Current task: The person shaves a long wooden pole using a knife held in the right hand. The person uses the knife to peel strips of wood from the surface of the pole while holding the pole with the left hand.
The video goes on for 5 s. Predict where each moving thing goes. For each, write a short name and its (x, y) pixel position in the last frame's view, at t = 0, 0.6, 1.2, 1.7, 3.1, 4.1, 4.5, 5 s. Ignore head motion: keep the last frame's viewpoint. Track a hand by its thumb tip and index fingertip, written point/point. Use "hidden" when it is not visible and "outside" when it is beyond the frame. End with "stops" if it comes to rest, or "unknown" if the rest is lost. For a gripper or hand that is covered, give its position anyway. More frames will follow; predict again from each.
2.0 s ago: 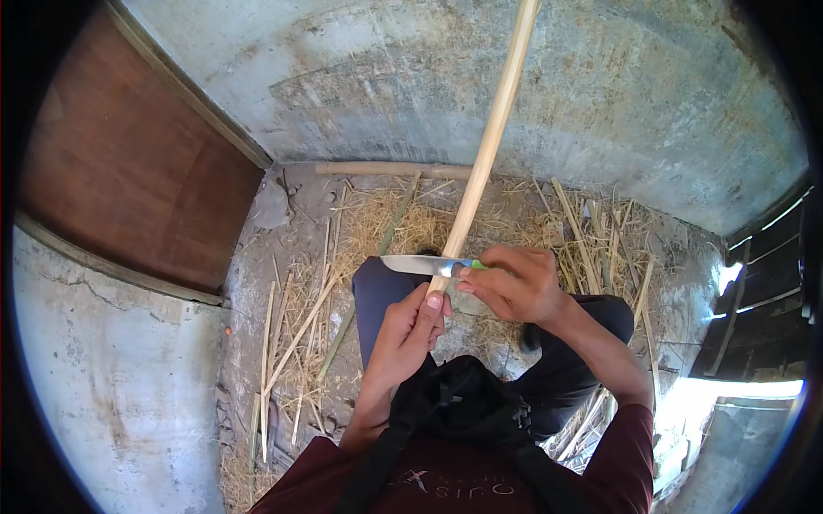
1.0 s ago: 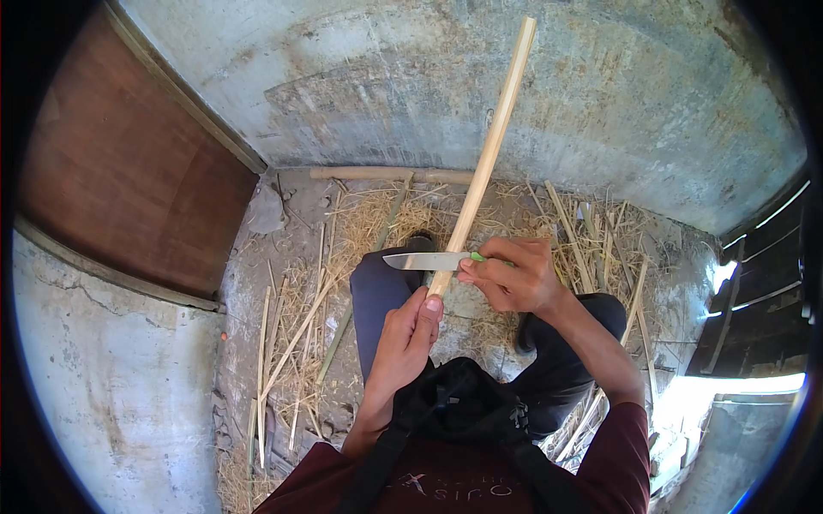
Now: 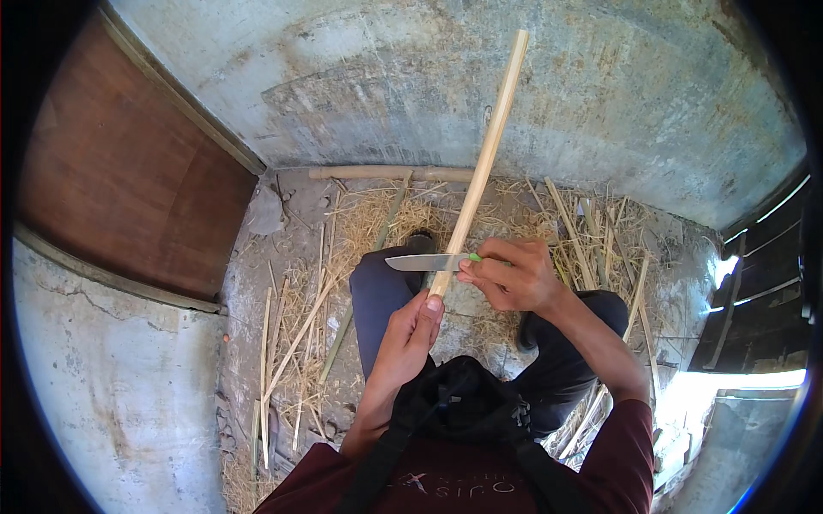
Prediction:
long pale wooden pole: (476, 188) (474, 188) (454, 208) (471, 192) (483, 197) (480, 212) (479, 211) (471, 220)
knife with green handle: (445, 262) (449, 258) (526, 181) (438, 276) (456, 259) (469, 238) (473, 234) (483, 224)
left hand: (434, 295)/(439, 321) (432, 297)/(435, 321) (409, 316)/(417, 340) (428, 304)/(431, 329) (435, 313)/(437, 331) (435, 322)/(436, 340) (432, 324)/(436, 334) (426, 329)/(427, 345)
right hand: (462, 279)/(472, 270) (463, 273)/(477, 267) (531, 199)/(539, 200) (459, 290)/(466, 279) (475, 269)/(489, 265) (493, 246)/(504, 241) (487, 251)/(501, 246) (495, 237)/(506, 233)

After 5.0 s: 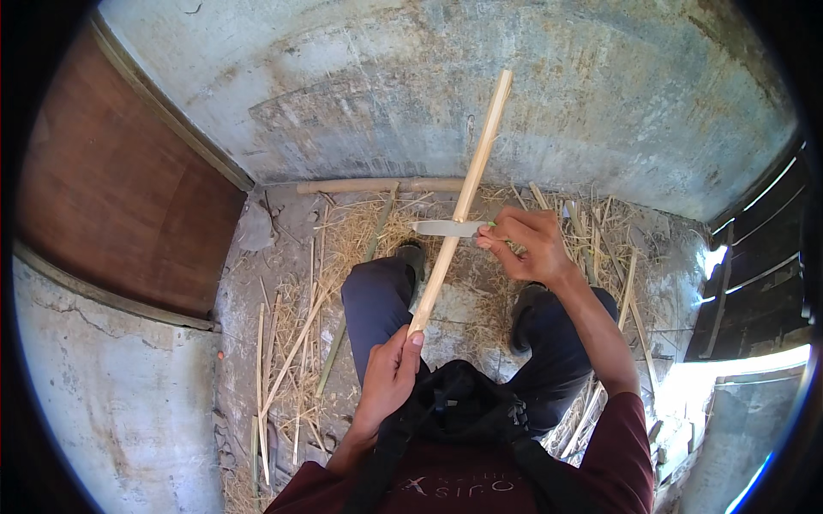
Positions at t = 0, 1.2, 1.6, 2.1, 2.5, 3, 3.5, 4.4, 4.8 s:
long pale wooden pole: (457, 226) (433, 260) (449, 244) (477, 249) (476, 246) (458, 221) (459, 208) stops
knife with green handle: (468, 229) (552, 143) (516, 180) (514, 164) (508, 168) (449, 251) (436, 274) (440, 275) (442, 270)
left hand: (418, 334)/(420, 350) (392, 355)/(393, 374) (407, 345)/(411, 366) (431, 347)/(426, 360) (451, 313)/(450, 302) (439, 298)/(452, 303) (433, 295)/(445, 311) (433, 290)/(437, 313) (441, 290)/(446, 288)
right hand: (480, 241)/(490, 236) (556, 151)/(565, 161) (511, 186)/(525, 160) (503, 190)/(517, 155) (497, 196)/(513, 159) (468, 267)/(478, 247) (452, 293)/(462, 278) (455, 291)/(467, 277) (459, 286)/(472, 274)

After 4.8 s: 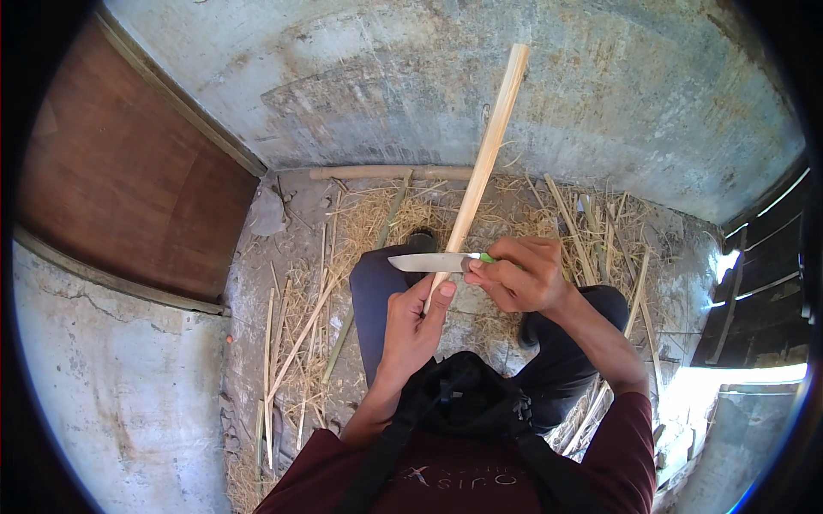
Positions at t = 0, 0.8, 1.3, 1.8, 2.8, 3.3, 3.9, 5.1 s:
long pale wooden pole: (472, 202) (474, 217) (475, 231) (475, 245) (461, 253) (471, 220) (473, 210) (472, 225)
knife with green handle: (451, 262) (470, 233) (495, 207) (495, 206) (564, 152) (458, 247) (448, 266) (475, 234)
left hand: (450, 282)/(455, 279) (451, 293)/(450, 304) (448, 307)/(448, 316) (447, 313)/(441, 324) (431, 323)/(424, 336) (437, 301)/(436, 319) (442, 296)/(444, 308) (439, 312)/(441, 323)
right hand: (468, 279)/(482, 267) (484, 250)/(505, 248) (506, 222)/(525, 224) (509, 220)/(523, 219) (564, 164)/(569, 167) (473, 265)/(483, 252) (464, 281)/(469, 268) (495, 244)/(505, 239)

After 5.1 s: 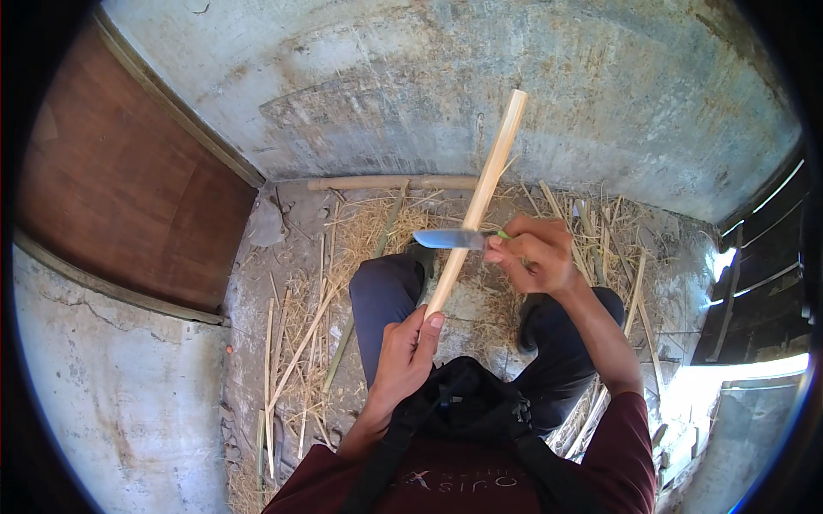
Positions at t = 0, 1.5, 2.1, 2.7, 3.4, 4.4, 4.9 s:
long pale wooden pole: (468, 231) (453, 250) (466, 259) (456, 265) (440, 268) stops
knife with green handle: (471, 239) (508, 197) (498, 196) (515, 182) (509, 178) (493, 194) (495, 189)
left hand: (438, 315)/(439, 327) (423, 331)/(422, 344) (429, 335)/(427, 345) (421, 339)/(418, 349) (408, 339)/(405, 352) (408, 344)/(405, 362) (408, 343)/(404, 360)
right hand: (490, 248)/(500, 243) (520, 206)/(533, 209) (514, 213)/(528, 215) (527, 196)/(538, 200) (523, 190)/(533, 191) (502, 211)/(514, 204) (506, 202)/(516, 199)

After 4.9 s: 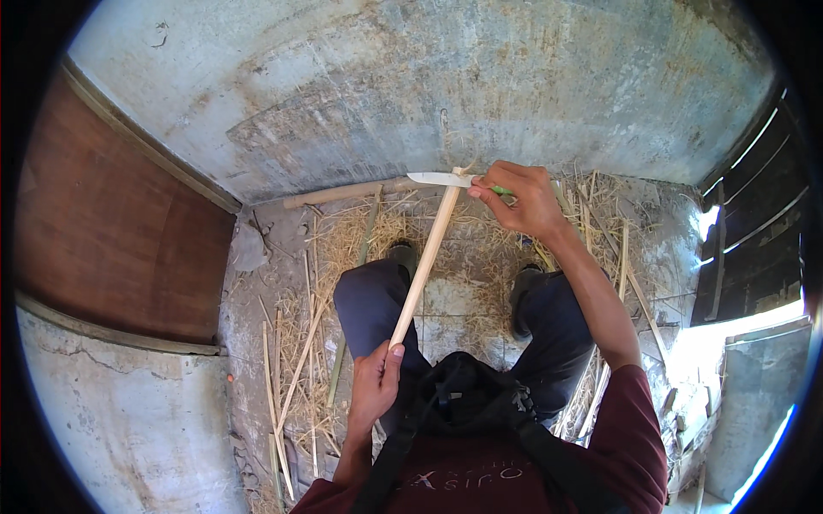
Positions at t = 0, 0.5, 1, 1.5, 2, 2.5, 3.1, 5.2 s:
long pale wooden pole: (426, 267) (390, 276) (385, 270) (441, 242) (468, 239) (463, 233) (443, 184) (449, 187)
knife with green handle: (462, 181) (529, 125) (529, 127) (463, 197) (521, 139) (512, 147) (422, 261) (424, 257)
left hand: (398, 345)/(397, 363) (369, 357)/(373, 378) (369, 345)/(374, 366) (413, 315)/(412, 331) (427, 349)/(414, 320) (410, 332)/(407, 342) (409, 303)/(427, 318) (408, 313)/(410, 337)
right hand: (474, 192)/(484, 188) (533, 139)/(542, 141) (510, 143)/(517, 136) (452, 208)/(464, 176) (501, 161)/(518, 146) (514, 161)/(531, 141) (439, 275)/(444, 264) (443, 265)/(449, 263)

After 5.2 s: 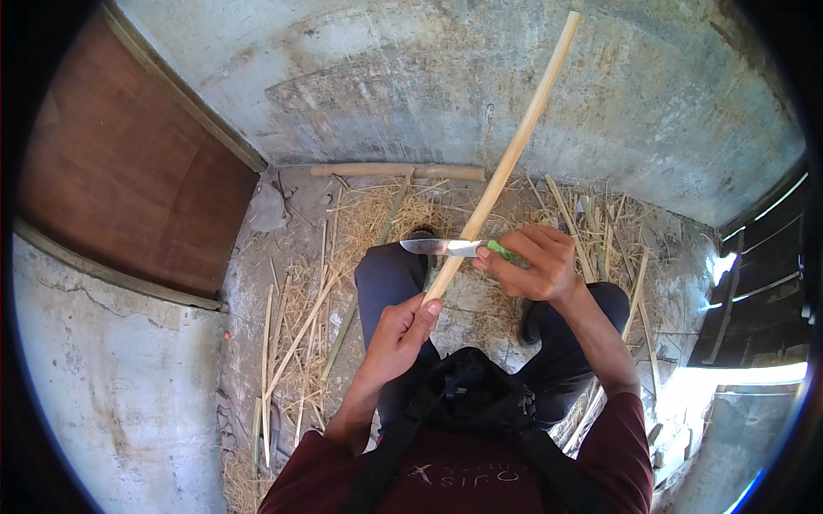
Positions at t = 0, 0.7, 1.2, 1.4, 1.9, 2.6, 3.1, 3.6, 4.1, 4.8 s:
long pale wooden pole: (498, 182) (491, 184) (462, 173) (473, 176) (453, 228) (475, 200) (476, 195) (483, 197) (462, 237) (471, 203)
knife with green handle: (463, 248) (454, 253) (452, 229) (461, 229) (614, 141) (447, 274) (446, 268) (447, 268) (593, 149) (443, 281)
left hand: (436, 302)/(431, 327) (424, 303)/(418, 326) (441, 289)/(437, 302) (442, 287)/(437, 300) (396, 327)/(390, 346) (415, 320)/(415, 342) (416, 318)/(413, 343) (413, 320)/(406, 341) (402, 336)/(396, 359) (411, 326)/(410, 352)
right hand: (480, 260)/(488, 259) (472, 263)/(477, 264) (464, 250)/(471, 247) (477, 243)/(480, 243) (608, 156)/(609, 159) (463, 289)/(466, 278) (462, 282)/(466, 276) (465, 280)/(472, 280) (591, 166)/(593, 166) (460, 297)/(468, 288)

